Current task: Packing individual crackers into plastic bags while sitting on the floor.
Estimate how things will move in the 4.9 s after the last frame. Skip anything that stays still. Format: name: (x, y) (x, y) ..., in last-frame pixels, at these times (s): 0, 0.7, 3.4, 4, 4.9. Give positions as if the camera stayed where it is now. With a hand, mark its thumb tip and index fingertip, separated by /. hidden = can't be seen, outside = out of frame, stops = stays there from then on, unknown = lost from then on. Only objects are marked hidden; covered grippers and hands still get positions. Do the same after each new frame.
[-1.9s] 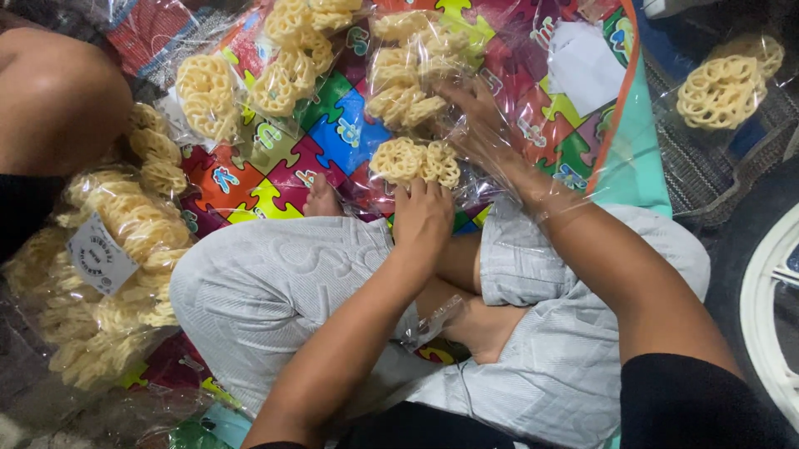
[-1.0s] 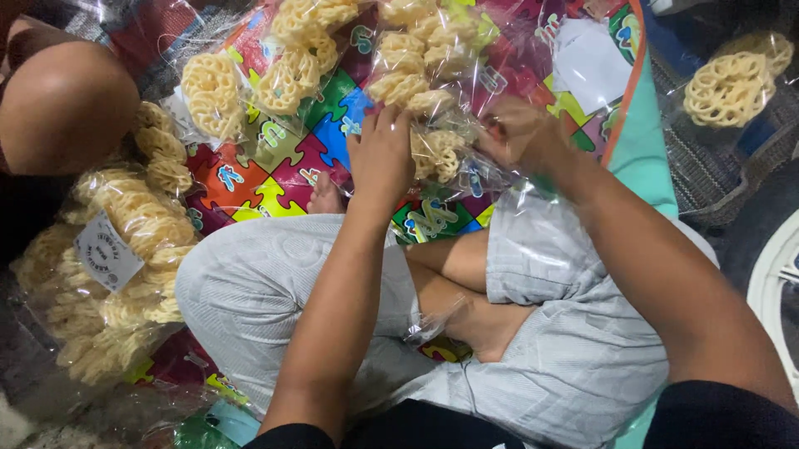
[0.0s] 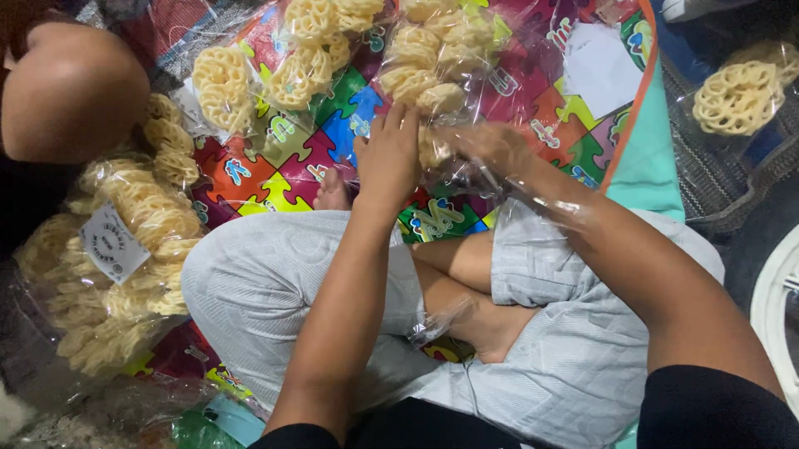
large clear plastic bag of cracker packets: (447, 87) (448, 89) (444, 34) (470, 57) (470, 57)
small clear packet of yellow crackers: (432, 145) (421, 121) (407, 69) hidden hidden
small clear packet of yellow crackers: hidden hidden hidden (511, 144) (472, 116)
left hand: (408, 157)/(418, 114) (441, 160)/(442, 165) (406, 97)/(406, 83) (452, 103)/(460, 114) (410, 68)/(423, 84)
right hand: (445, 139)/(438, 117) (450, 144)/(449, 113) outside (604, 115)/(577, 112) (425, 303)/(422, 303)

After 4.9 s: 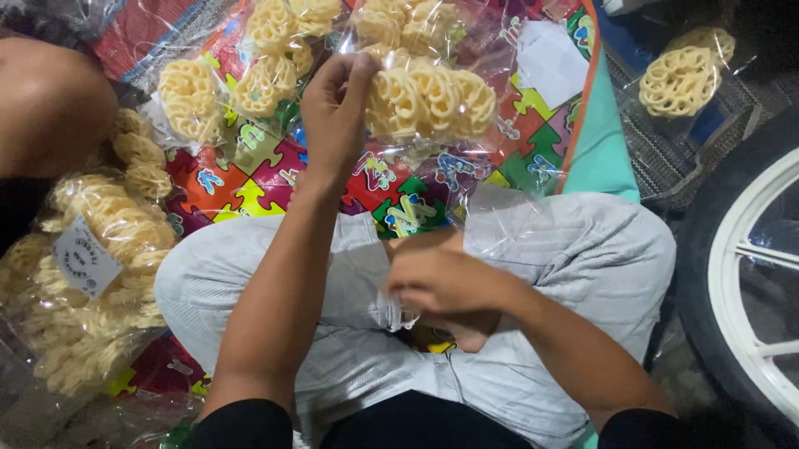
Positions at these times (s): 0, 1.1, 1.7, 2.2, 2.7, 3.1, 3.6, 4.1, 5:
large clear plastic bag of cracker packets: (418, 44) (418, 44) (418, 44) (418, 44) (418, 44) (418, 44) (418, 44) (418, 44) (410, 92)
small clear packet of yellow crackers: (427, 102) (463, 120) (453, 115) (473, 62) (458, 58) (469, 83) (482, 73) (491, 90) (742, 110)
left hand: (363, 59)/(378, 75) (403, 74)/(418, 81) (388, 65)/(405, 71) (403, 86)/(389, 37) (395, 86)/(381, 36) (414, 104)/(406, 53) (424, 102)/(433, 101) (393, 71)/(421, 47) (530, 227)/(531, 209)
right hand: (400, 289)/(397, 289) (545, 92)/(535, 95) (547, 89)/(533, 86) (516, 104)/(531, 68) (518, 106)/(534, 78) (525, 104)/(532, 82) (574, 93)/(548, 57) (552, 88)/(556, 66) (714, 140)/outside

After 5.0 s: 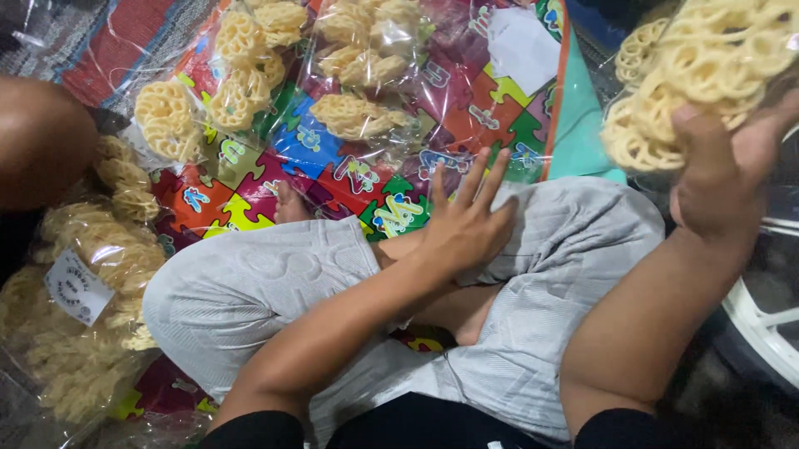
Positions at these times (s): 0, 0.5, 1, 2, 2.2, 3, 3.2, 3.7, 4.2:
large clear plastic bag of cracker packets: (381, 94) (381, 97) (376, 89) (381, 71) (378, 67) (385, 77) (386, 74) (386, 77) (387, 83)
small clear packet of yellow crackers: (705, 81) (598, 194) (488, 127) (376, 125) (382, 137) (380, 145) (386, 152) (384, 154) (379, 146)
left hand: (514, 218)/(513, 200) (497, 209)/(515, 164) (502, 206)/(530, 169) (304, 164)/(300, 170) (330, 139)/(336, 149) (337, 148)/(338, 146) (344, 151)/(344, 150) (342, 152)/(350, 151) (337, 153)/(346, 156)
right hand: (683, 113)/(776, 41) (609, 231)/(593, 175) (499, 154)/(500, 114) (409, 129)/(400, 106) (412, 129)/(394, 116) (395, 129)/(390, 109) (397, 132)/(390, 97) (391, 136)/(391, 99) (398, 194)/(410, 164)

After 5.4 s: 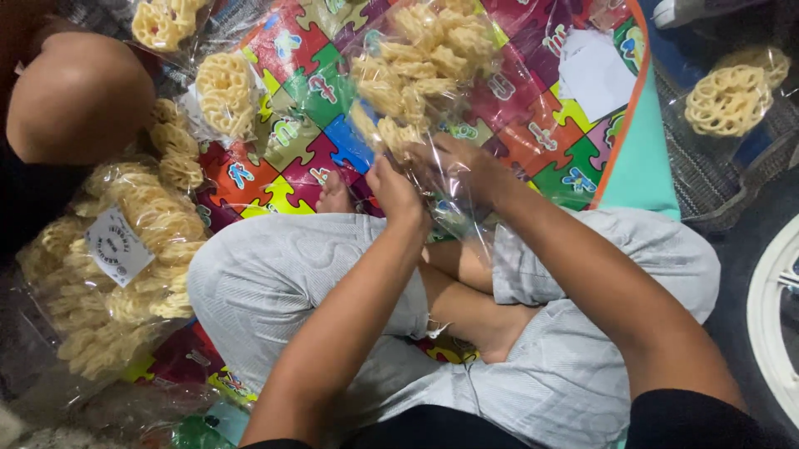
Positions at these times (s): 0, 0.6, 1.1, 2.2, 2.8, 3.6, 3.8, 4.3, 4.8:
large clear plastic bag of cracker packets: (427, 85) (424, 80) (422, 80) (434, 72) (447, 68) (470, 73) stops
small clear packet of yellow crackers: (390, 135) (363, 115) (360, 109) (368, 96) (388, 82) (417, 94) (421, 92) (422, 92) (423, 106)
left hand: (379, 153)/(386, 158) (444, 208)/(438, 211) (437, 200)/(441, 202) (384, 138)/(394, 143) (392, 155)/(406, 164) (404, 135)/(407, 135) (407, 139)/(407, 140) (413, 152)/(414, 148) (413, 153)/(412, 150)
right hand: (417, 165)/(405, 142) (389, 150)/(371, 140) (384, 146)/(367, 147) (388, 135)/(368, 116) (408, 136)/(385, 111) (421, 133)/(408, 117) (431, 128)/(412, 112) (458, 122)/(405, 113) (439, 142)/(452, 107)

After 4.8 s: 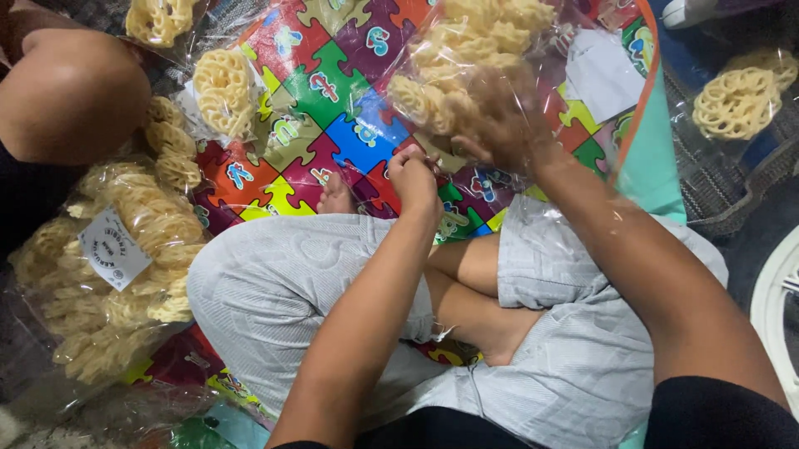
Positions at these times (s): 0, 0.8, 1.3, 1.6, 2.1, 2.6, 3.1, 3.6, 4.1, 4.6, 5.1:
small clear packet of yellow crackers: (427, 102) (416, 100) (417, 103) (420, 107) (417, 106) (414, 96) (407, 97) (414, 89) (419, 94) (434, 101) (434, 101)
left hand: (416, 150)/(415, 148) (504, 203)/(487, 188) (463, 175)/(448, 173) (411, 139)/(409, 139) (405, 129)/(397, 125) (400, 137)/(399, 137) (404, 140)/(404, 140) (403, 140)/(405, 141) (402, 143)/(402, 141) (378, 103)/(348, 99) outside
right hand: (444, 140)/(458, 104) (454, 88)/(526, 35) (466, 91)/(532, 39) (482, 106)/(513, 99) (454, 127)/(460, 93) (439, 116)/(415, 100) (423, 130)/(404, 114) (440, 109)/(406, 111) (443, 125)/(409, 122) (556, 201)/(525, 178) (596, 220)/(600, 185)

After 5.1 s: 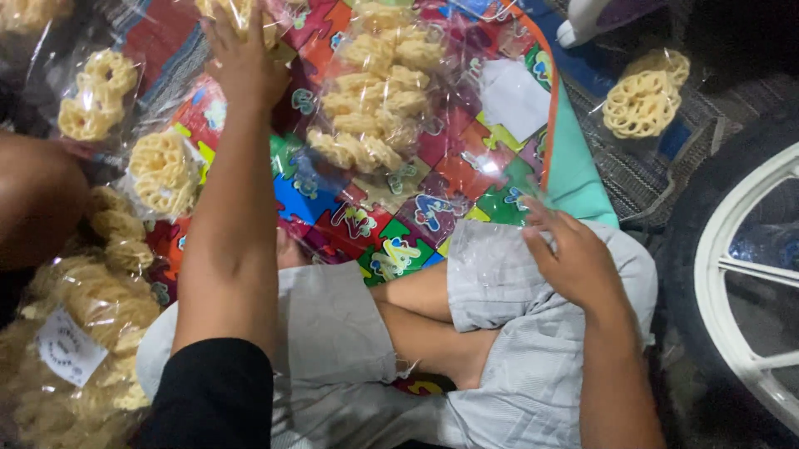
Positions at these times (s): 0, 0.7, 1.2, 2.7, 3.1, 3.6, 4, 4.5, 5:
large clear plastic bag of cracker packets: (381, 115) (402, 151) (383, 135) stops
small clear packet of yellow crackers: (237, 17) (304, 120) (412, 217) (409, 198) (408, 197) (422, 179) (423, 165) (402, 199) (385, 197)
left hand: (279, 53)/(255, 3) (247, 126)/(253, 87) (380, 213)/(371, 158) (388, 209)/(371, 128) (384, 196)/(373, 134) (397, 200)/(391, 165) (327, 177)/(313, 92) (349, 143)/(355, 138) (328, 137)/(338, 144)
right hand: (526, 234)/(525, 199) (587, 230)/(573, 236) (463, 205)/(471, 168) (451, 211)/(466, 163) (453, 206)/(457, 160) (513, 188)/(516, 130) (488, 185)/(518, 123) (486, 170)/(477, 162) (466, 185)/(456, 183)

